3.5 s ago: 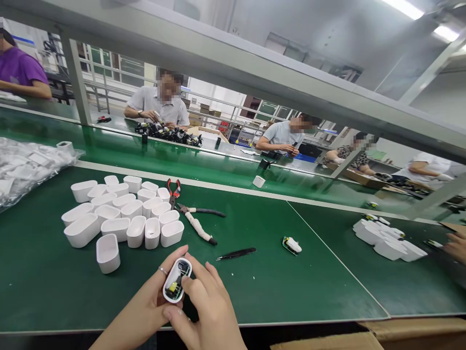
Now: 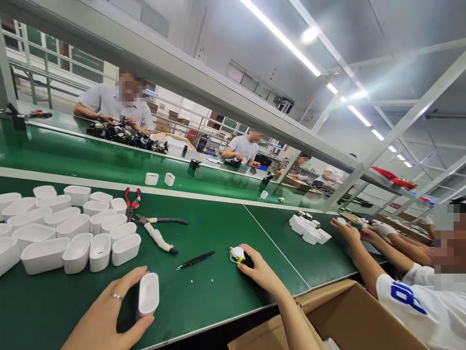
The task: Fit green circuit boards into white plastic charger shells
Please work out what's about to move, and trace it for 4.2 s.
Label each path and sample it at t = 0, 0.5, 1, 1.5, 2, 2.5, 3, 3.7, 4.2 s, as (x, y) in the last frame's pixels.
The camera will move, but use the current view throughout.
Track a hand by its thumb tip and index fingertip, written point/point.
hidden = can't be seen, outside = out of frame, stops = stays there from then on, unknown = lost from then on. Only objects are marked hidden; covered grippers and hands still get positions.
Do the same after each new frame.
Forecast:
white plastic charger shell: (148, 296) (140, 296) (125, 308) (128, 304) (129, 306) (130, 307) (129, 300) (132, 308) (144, 299)
green circuit board with white pad: (237, 255) (175, 304) (159, 310) (141, 317) (142, 314) (140, 314) (132, 302) (131, 308) (141, 299)
left hand: (143, 302)/(144, 269) (140, 310)/(145, 275) (122, 305)/(144, 275) (125, 310)/(148, 279) (123, 315)/(148, 281) (123, 314)/(149, 281) (120, 315)/(147, 275) (116, 334)/(143, 266) (130, 302)/(130, 267)
right hand: (240, 264)/(237, 243) (183, 319)/(184, 282) unknown

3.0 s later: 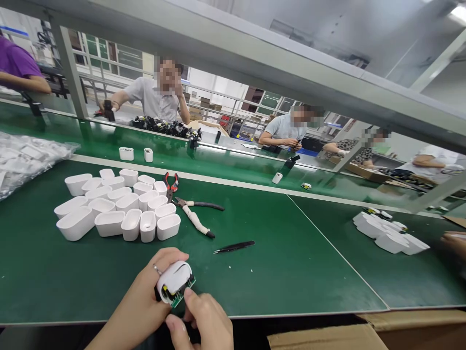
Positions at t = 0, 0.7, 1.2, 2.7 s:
white plastic charger shell: (173, 280) (179, 289) (192, 284) (193, 291)
green circuit board with white pad: (178, 287) (178, 290) (188, 283) (189, 289)
left hand: (166, 291)/(188, 259) (164, 311)/(185, 250) (175, 284)/(174, 249) (176, 272)/(180, 264)
right hand: (173, 318)/(179, 293) (181, 305)/(200, 258) (201, 300)/(199, 259) (196, 304)/(199, 264)

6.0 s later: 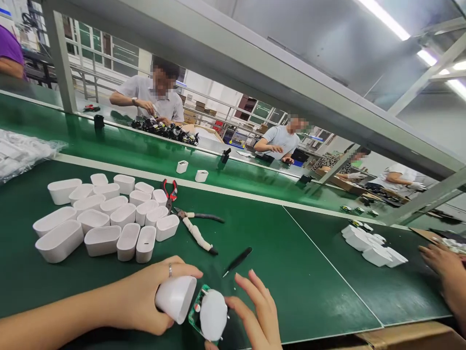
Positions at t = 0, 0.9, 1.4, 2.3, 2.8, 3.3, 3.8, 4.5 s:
green circuit board with white pad: (210, 314) (203, 313) (203, 310) (199, 311) (195, 304) (195, 304) (192, 304) (196, 301)
left hand: (164, 318)/(202, 278) (163, 323)/(189, 291) (163, 322)/(190, 288) (162, 325)/(189, 290) (166, 328)/(190, 280) (169, 324)/(191, 277) (167, 325)/(192, 280) (170, 322)/(190, 277)
right hand: (214, 327)/(218, 304) (197, 324)/(204, 299) (189, 327)/(200, 296) (187, 325)/(192, 290) (192, 330)/(202, 279) (198, 328)/(201, 292) (199, 323)/(199, 287) (197, 316)/(203, 282)

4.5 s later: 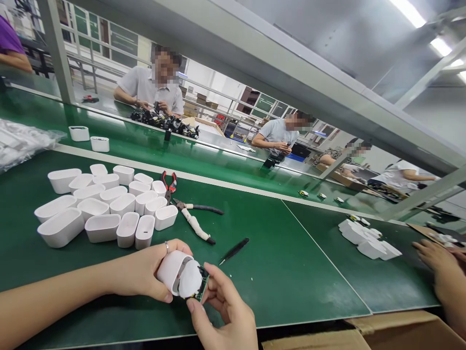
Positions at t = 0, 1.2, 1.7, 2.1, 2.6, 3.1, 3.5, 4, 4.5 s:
white plastic charger shell: (175, 272) (172, 270) (183, 271) (187, 268) (179, 270) (172, 280) (165, 286) stops
green circuit board with white pad: (192, 280) (173, 272) (183, 273) (185, 267) (178, 264) (175, 273) (169, 282) (172, 290) (177, 287)
left hand: (169, 302)/(189, 263) (155, 297)/(192, 246) (180, 263)/(189, 267) (171, 271)/(182, 281) (167, 274)/(175, 281) (169, 270)/(159, 286) (172, 264)/(173, 277) (173, 263)/(176, 271) (166, 285)/(186, 266)
right hand: (194, 297)/(200, 266) (172, 284)/(173, 261) (190, 286)/(196, 255) (194, 281)/(198, 250) (191, 281)/(187, 253) (187, 291)/(184, 262) (182, 301)/(180, 268) (181, 315)/(183, 270) (182, 315)/(187, 271)

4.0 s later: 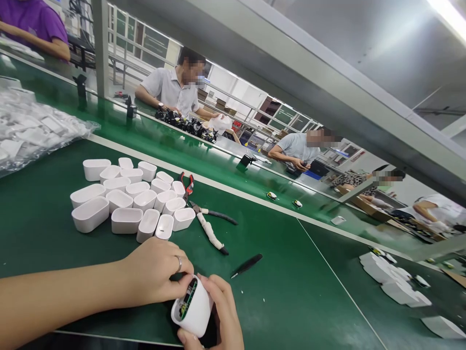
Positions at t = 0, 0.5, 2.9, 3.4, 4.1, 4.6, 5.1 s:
white plastic charger shell: (192, 306) (196, 304) (200, 157) stops
white plastic charger shell: (165, 227) (165, 227) (187, 256) (187, 263) (185, 263) (185, 265) (184, 259)
green circuit board with white pad: (272, 195) (272, 195) (253, 199) (237, 219) (199, 263) (201, 264) (197, 253)
left hand: (189, 272)/(190, 280) (183, 295)/(202, 277) (178, 278)/(193, 235) (181, 287)/(201, 257) (178, 278)/(198, 258) (179, 276)/(199, 258) (176, 280)/(199, 255)
right hand: (191, 328)/(198, 281) (192, 328)/(202, 282) (250, 206)/(251, 202) unknown

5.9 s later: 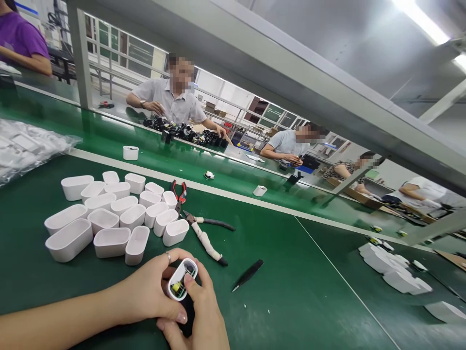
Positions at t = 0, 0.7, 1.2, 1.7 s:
white plastic charger shell: (182, 279) (192, 286) (190, 286) (185, 298)
left hand: (182, 325)/(196, 270) (177, 287)/(190, 303) (177, 282)/(186, 289) (185, 272)/(180, 286)
right hand: (175, 312)/(182, 277) (203, 304)/(198, 268) (200, 300)/(195, 267) (195, 309)/(192, 276)

